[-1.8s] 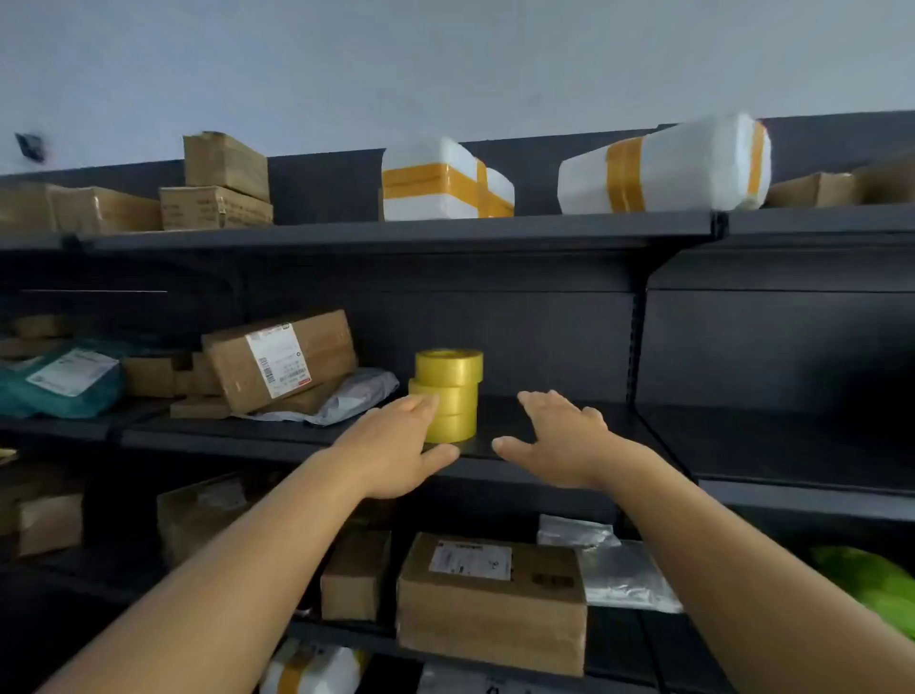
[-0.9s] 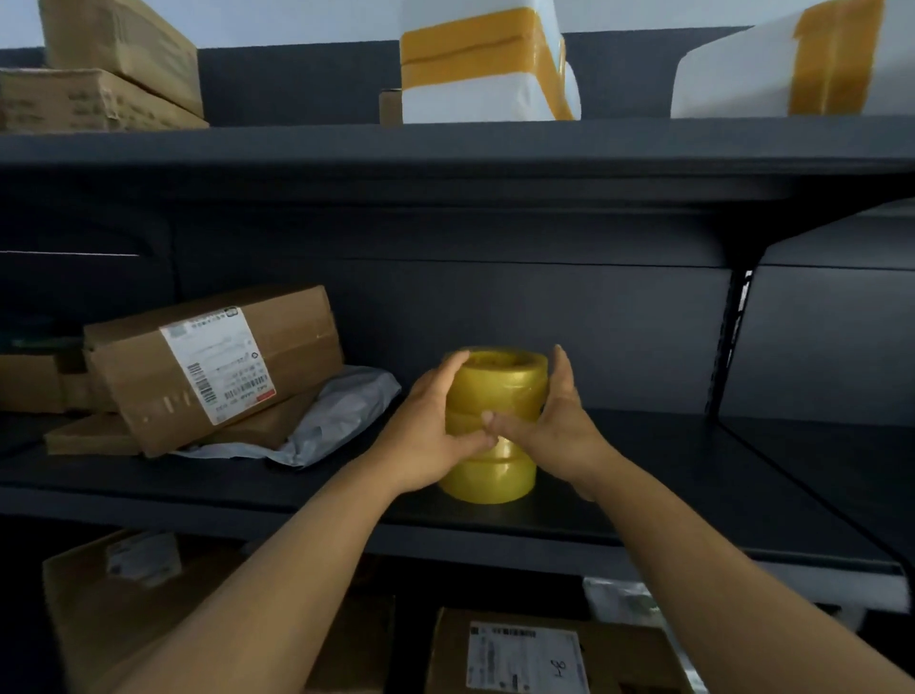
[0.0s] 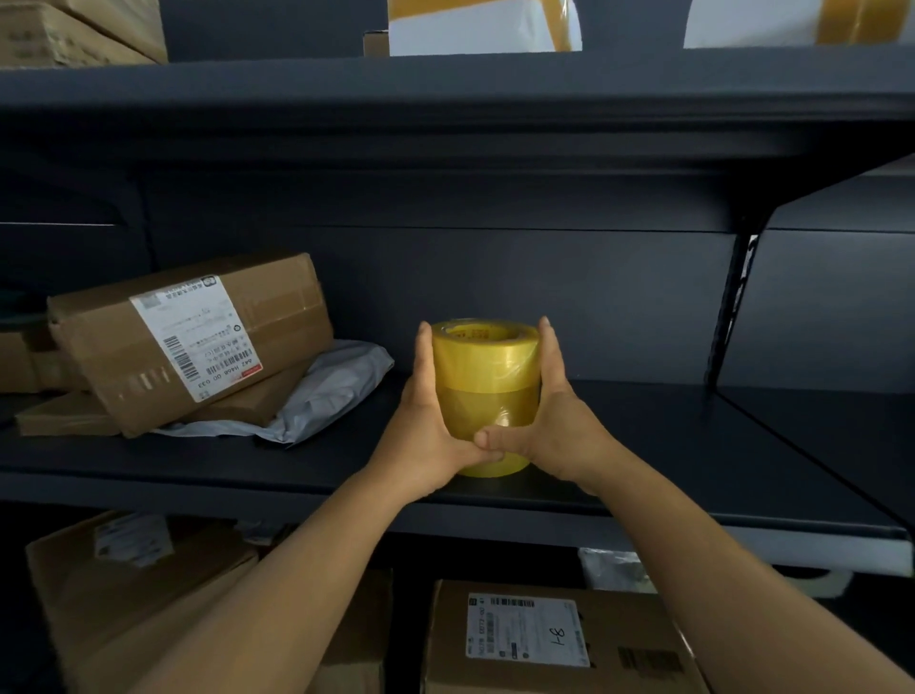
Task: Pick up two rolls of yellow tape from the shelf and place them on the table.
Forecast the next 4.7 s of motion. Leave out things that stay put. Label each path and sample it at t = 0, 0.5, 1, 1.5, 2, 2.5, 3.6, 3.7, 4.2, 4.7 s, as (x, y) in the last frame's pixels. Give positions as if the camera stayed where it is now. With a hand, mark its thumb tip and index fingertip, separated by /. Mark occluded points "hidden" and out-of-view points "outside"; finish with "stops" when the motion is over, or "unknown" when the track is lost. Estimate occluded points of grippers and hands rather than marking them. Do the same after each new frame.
yellow tape roll: (486, 356) (548, 366) (904, 418) hidden hidden hidden hidden hidden hidden hidden
stack of two yellow tape rolls: (488, 431) (548, 455) (884, 558) outside hidden hidden hidden hidden hidden hidden
left hand: (512, 449)/(423, 314) (575, 469)/(472, 321) outside/(777, 352) unknown
right hand: (470, 435)/(546, 312) (546, 439)/(610, 313) outside unknown

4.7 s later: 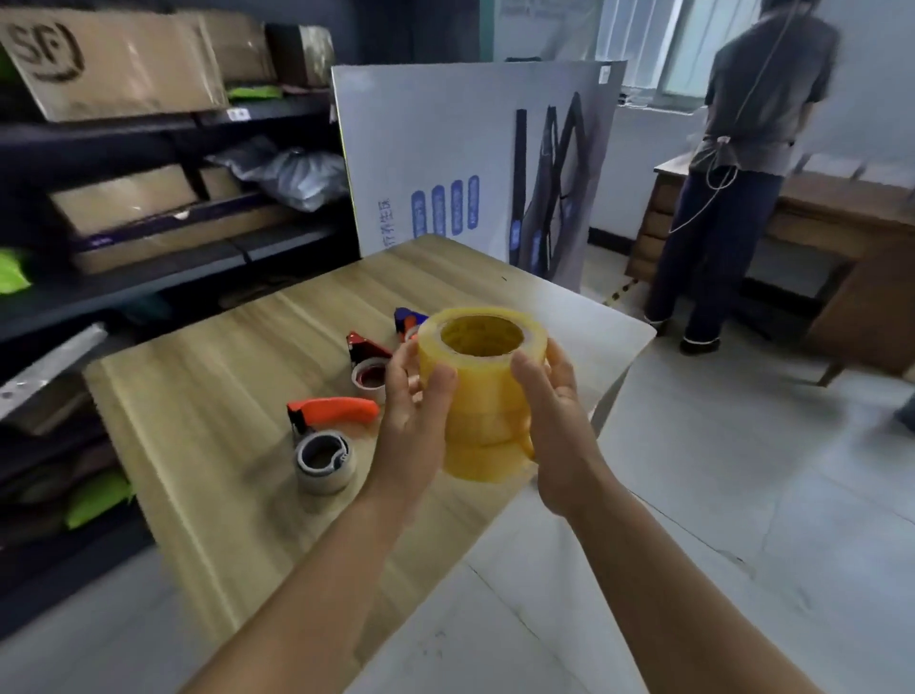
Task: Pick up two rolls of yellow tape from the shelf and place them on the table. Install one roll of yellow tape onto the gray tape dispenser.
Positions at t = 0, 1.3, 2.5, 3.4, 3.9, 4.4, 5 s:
yellow tape roll: (482, 355) (223, 314) (223, 368) stops
stack of two yellow tape rolls: (485, 442) (260, 360) (247, 402) stops
gray tape dispenser with orange handle: (326, 431) (326, 431) (326, 431) (326, 431) (314, 427) (314, 420) (311, 401)
nearly empty tape roll with red core: (325, 464) (325, 464) (325, 464) (326, 458) (324, 454) (334, 442) (329, 421)
left hand: (449, 352)/(430, 321) (213, 318)/(183, 327) (258, 399)/(223, 413) (308, 459)/(292, 456) (310, 460)/(289, 454) (313, 448)/(295, 442) (299, 420)/(297, 418)
right hand: (510, 346)/(524, 326) (241, 308)/(233, 310) (264, 381)/(265, 353) (334, 453)/(335, 440) (330, 445)/(335, 428) (345, 437)/(336, 423) (343, 396)/(332, 413)

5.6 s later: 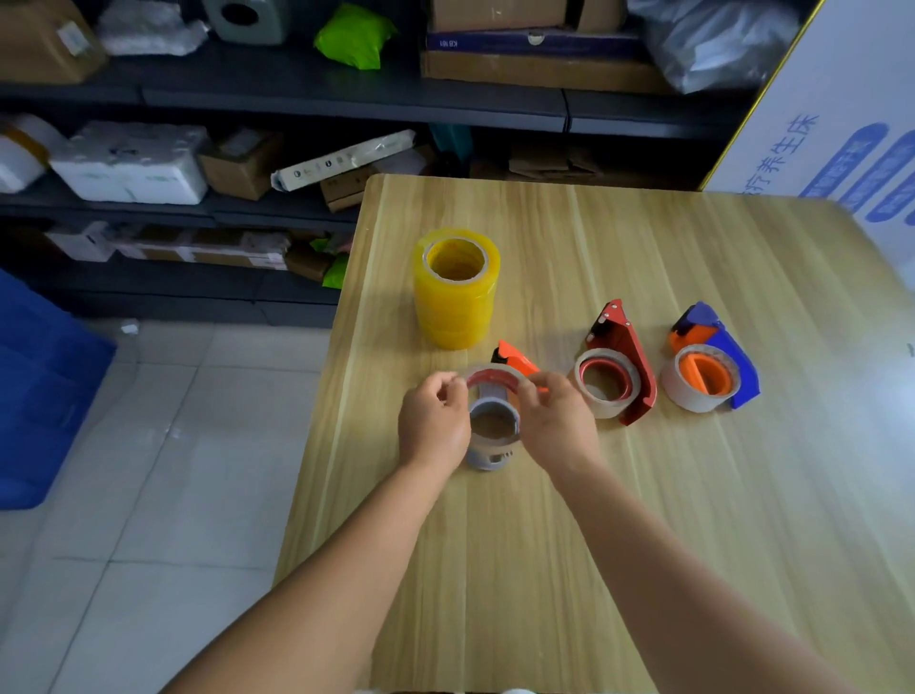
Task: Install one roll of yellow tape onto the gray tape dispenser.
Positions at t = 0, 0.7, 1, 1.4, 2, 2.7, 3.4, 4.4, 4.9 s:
yellow tape roll: (456, 266) (456, 266) (456, 266) (456, 266) (456, 263) (463, 280) (485, 408) (494, 419) (493, 416)
nearly empty tape roll with red core: (493, 405) (384, 380) (390, 383) stops
left hand: (453, 374)/(461, 373) (390, 405)/(343, 364) (392, 405)/(355, 368) (405, 347)/(367, 304) (459, 298)/(406, 245) (469, 322)/(409, 263) (453, 423)/(448, 358) (455, 318)/(471, 316) (458, 397)/(439, 382)
right hand: (524, 373)/(521, 376) (397, 408)/(405, 365) (393, 405)/(408, 367) (421, 345)/(445, 296) (459, 298)/(497, 236) (466, 321)/(505, 242) (493, 386)/(504, 351) (512, 376)/(527, 369) (519, 413)/(529, 379)

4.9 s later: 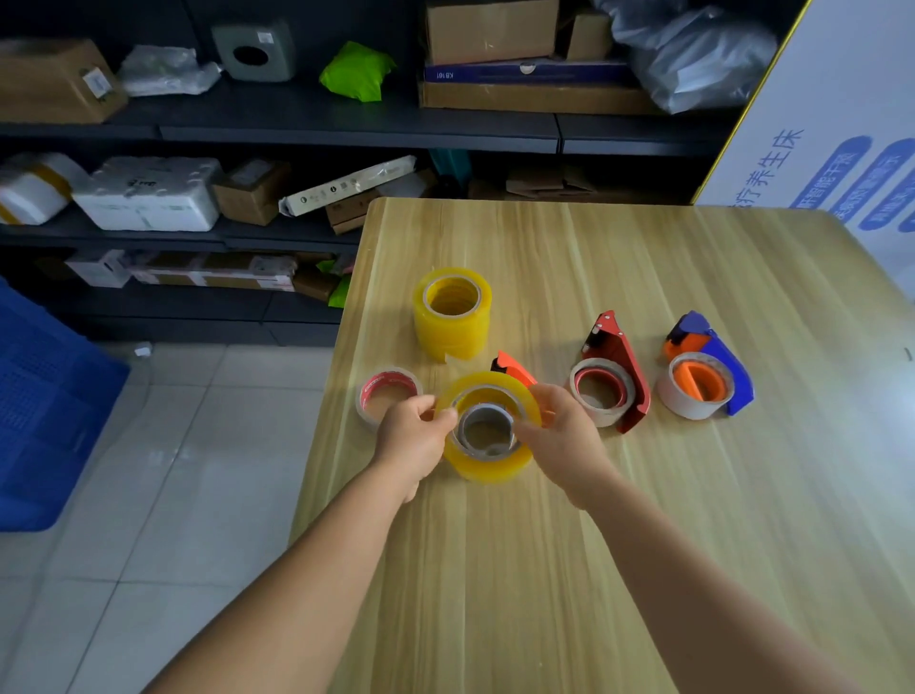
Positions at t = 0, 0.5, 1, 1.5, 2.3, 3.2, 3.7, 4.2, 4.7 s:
yellow tape roll: (489, 425) (495, 418) (501, 414) (504, 410) (504, 424) (502, 428) (526, 423) (518, 412) (521, 385)
gray tape dispenser with orange handle: (496, 408) (496, 408) (496, 408) (496, 408) (496, 408) (519, 382) (517, 384) (504, 362) (516, 333)
left hand: (454, 407)/(437, 393) (457, 400)/(436, 388) (469, 395)/(456, 383) (477, 383)/(467, 382) (499, 429)/(463, 391) (484, 431)/(472, 397) (473, 420)/(456, 401) (503, 387)/(514, 390) (509, 372)/(508, 359)
right hand: (513, 421)/(523, 388) (525, 409)/(528, 369) (535, 402)/(530, 359) (535, 389)/(533, 375) (506, 443)/(513, 426) (474, 453)/(507, 390) (506, 451)/(507, 428) (507, 408)/(524, 410) (488, 395)/(533, 338)

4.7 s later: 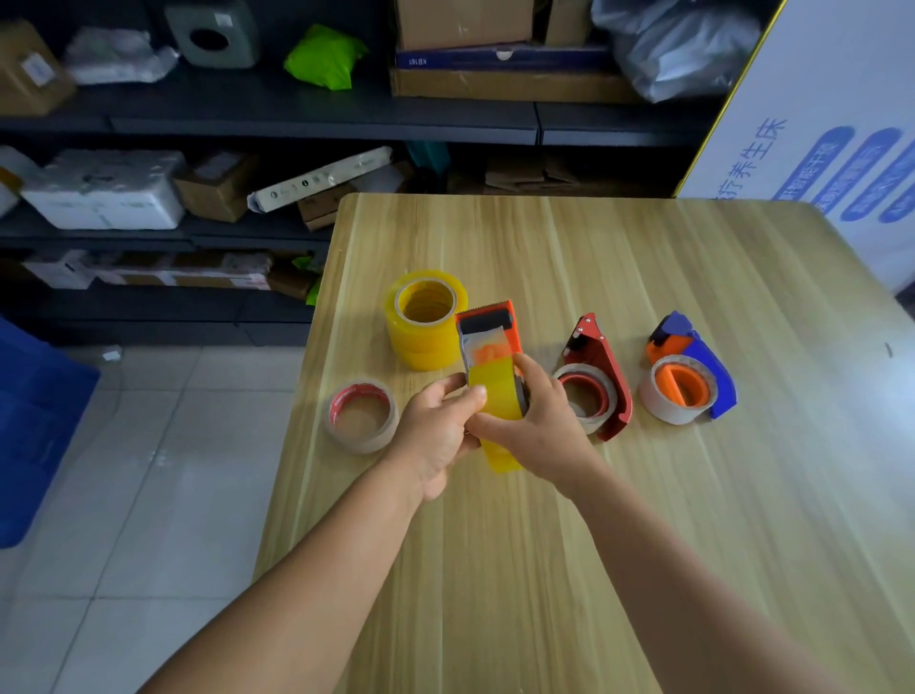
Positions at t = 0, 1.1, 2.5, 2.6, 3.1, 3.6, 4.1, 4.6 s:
yellow tape roll: (496, 401) (503, 399) (492, 407) (493, 408) (520, 388) (519, 386) (508, 396) (516, 389)
gray tape dispenser with orange handle: (489, 348) (484, 374) (480, 382) (484, 380) (493, 358) (483, 353) (486, 375) (477, 359)
left hand: (483, 387)/(482, 371) (492, 336)/(487, 331) (451, 297)/(449, 314) (460, 289)/(456, 304) (472, 238)/(463, 257) (426, 171)/(432, 209) (443, 226)/(456, 259) (472, 75)/(464, 124)
right hand: (460, 414)/(509, 349) (472, 446)/(503, 354) (448, 419)/(505, 379) (450, 418)/(501, 390) (481, 391)/(528, 376) (476, 408)/(517, 381) (459, 397)/(518, 355) (487, 416)/(525, 393)

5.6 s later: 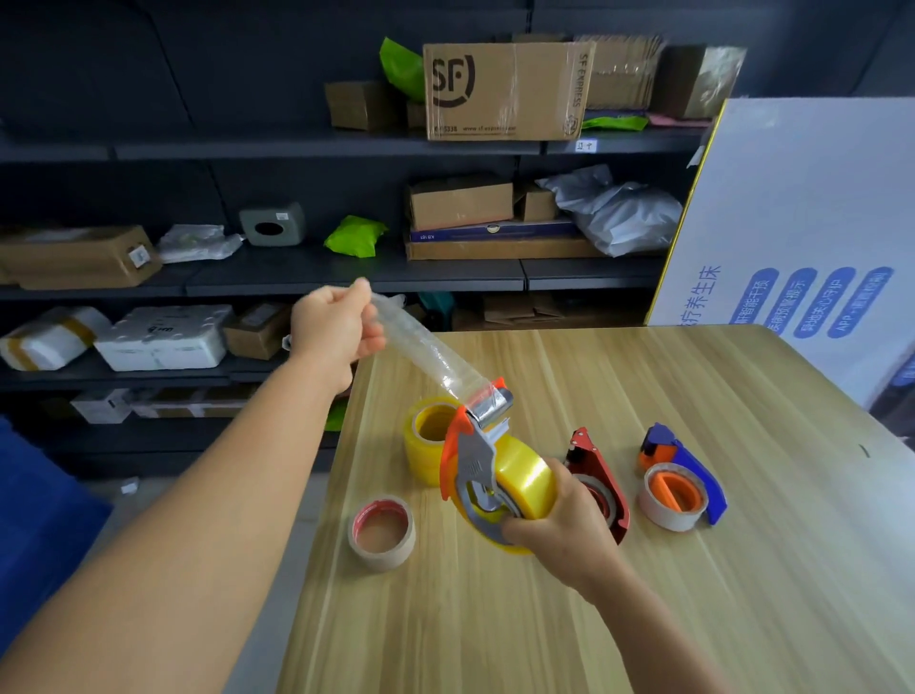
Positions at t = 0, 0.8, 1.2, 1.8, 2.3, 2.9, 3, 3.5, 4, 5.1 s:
yellow tape roll: (512, 486) (526, 505) (542, 538) outside outside outside outside outside outside outside
gray tape dispenser with orange handle: (473, 455) (485, 465) (497, 496) outside outside outside outside outside outside outside
left hand: (363, 281)/(368, 297) (420, 445)/(432, 456) (421, 528)/(430, 507) outside outside outside outside outside outside outside
right hand: (499, 530)/(510, 486) (516, 546)/(518, 508) (528, 584)/(541, 541) outside outside outside outside outside outside outside

